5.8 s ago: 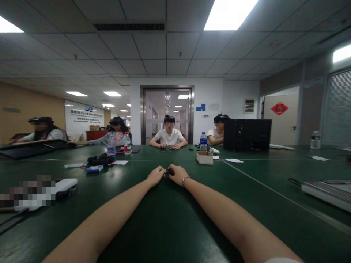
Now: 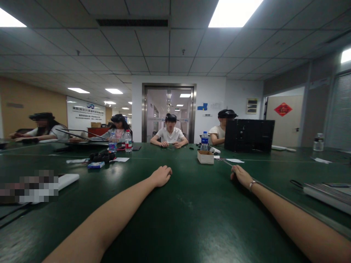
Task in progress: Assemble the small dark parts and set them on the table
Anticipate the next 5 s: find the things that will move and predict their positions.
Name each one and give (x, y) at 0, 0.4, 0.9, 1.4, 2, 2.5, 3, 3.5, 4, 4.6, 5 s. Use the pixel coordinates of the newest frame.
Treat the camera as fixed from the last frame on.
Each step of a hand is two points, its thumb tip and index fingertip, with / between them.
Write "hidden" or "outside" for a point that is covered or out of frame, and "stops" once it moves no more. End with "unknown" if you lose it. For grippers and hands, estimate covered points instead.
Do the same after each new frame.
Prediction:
left hand: (170, 175)/(171, 175) (170, 175)/(171, 175) (170, 175)/(171, 175) (169, 171)/(170, 171) (168, 164)/(168, 163) (166, 164)/(169, 164) (168, 164)/(166, 164) (169, 166)/(167, 166) stops
right hand: (233, 166)/(232, 171) (240, 165)/(238, 170) (241, 171)/(241, 176) (192, 170)/(191, 171) (165, 171)/(168, 170) (170, 171)/(170, 171) (169, 172)/(169, 171) (171, 174)/(171, 168) (171, 172)/(171, 167) (172, 170)/(173, 165) (173, 165)/(173, 165)

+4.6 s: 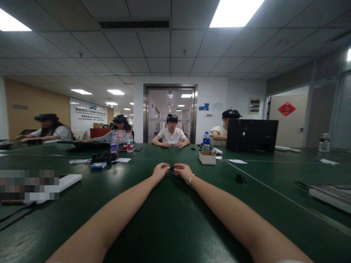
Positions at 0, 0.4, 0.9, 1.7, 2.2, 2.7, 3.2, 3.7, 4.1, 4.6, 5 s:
right hand: (174, 170)/(174, 166) (175, 166)/(175, 165) (175, 164)/(175, 167) (173, 168)/(173, 165) (172, 169)/(174, 165) (173, 171)/(172, 165) (175, 164)/(175, 164) (176, 165)/(176, 169) stops

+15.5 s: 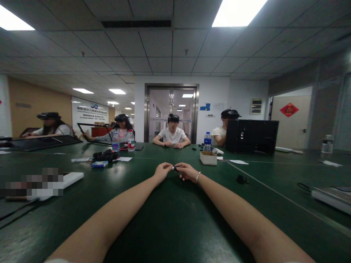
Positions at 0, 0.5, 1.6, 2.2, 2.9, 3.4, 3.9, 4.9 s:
black plug adapter: (241, 179) (241, 179) hidden hidden (175, 172) (174, 168) (175, 169) (175, 166)
small dark USB stick with silver tip: (174, 168) (174, 167) (94, 173) hidden hidden (90, 181) stops
left hand: (173, 167)/(172, 167) (172, 165)/(173, 168) (98, 173)/(95, 174) (100, 176)/(97, 176) (110, 174)/(110, 167) (172, 179)/(172, 167) (177, 172)/(175, 170) (172, 165)/(172, 162)
right hand: (176, 169)/(175, 167) (176, 168)/(176, 166) (226, 169)/(231, 168) (225, 177)/(223, 177) (172, 178)/(172, 174) (171, 166)/(172, 166) (173, 164)/(174, 164) (174, 169)/(173, 167)

